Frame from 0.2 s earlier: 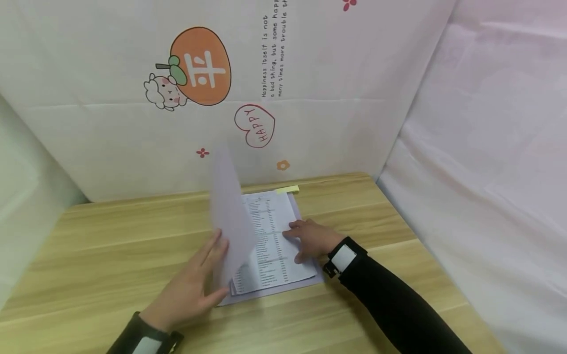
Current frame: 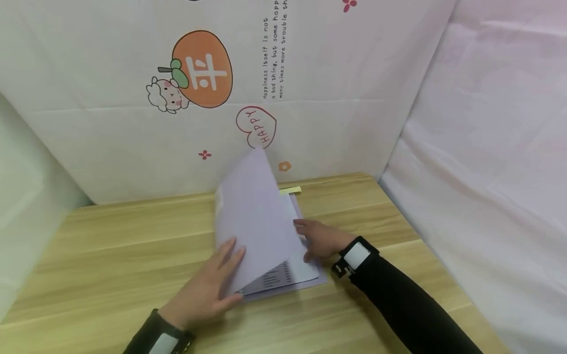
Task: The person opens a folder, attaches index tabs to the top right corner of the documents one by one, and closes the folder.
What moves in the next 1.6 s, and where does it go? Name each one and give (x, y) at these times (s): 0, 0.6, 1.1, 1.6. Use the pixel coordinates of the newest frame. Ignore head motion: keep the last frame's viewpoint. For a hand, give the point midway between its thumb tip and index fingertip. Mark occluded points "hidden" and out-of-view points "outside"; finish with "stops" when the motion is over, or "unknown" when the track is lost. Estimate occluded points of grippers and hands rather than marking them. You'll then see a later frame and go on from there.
lavender folder: (259, 231) (266, 241) (262, 243) (262, 243)
left hand: (247, 272) (260, 279) (250, 262) unknown
right hand: (303, 243) (301, 219) (274, 257) unknown

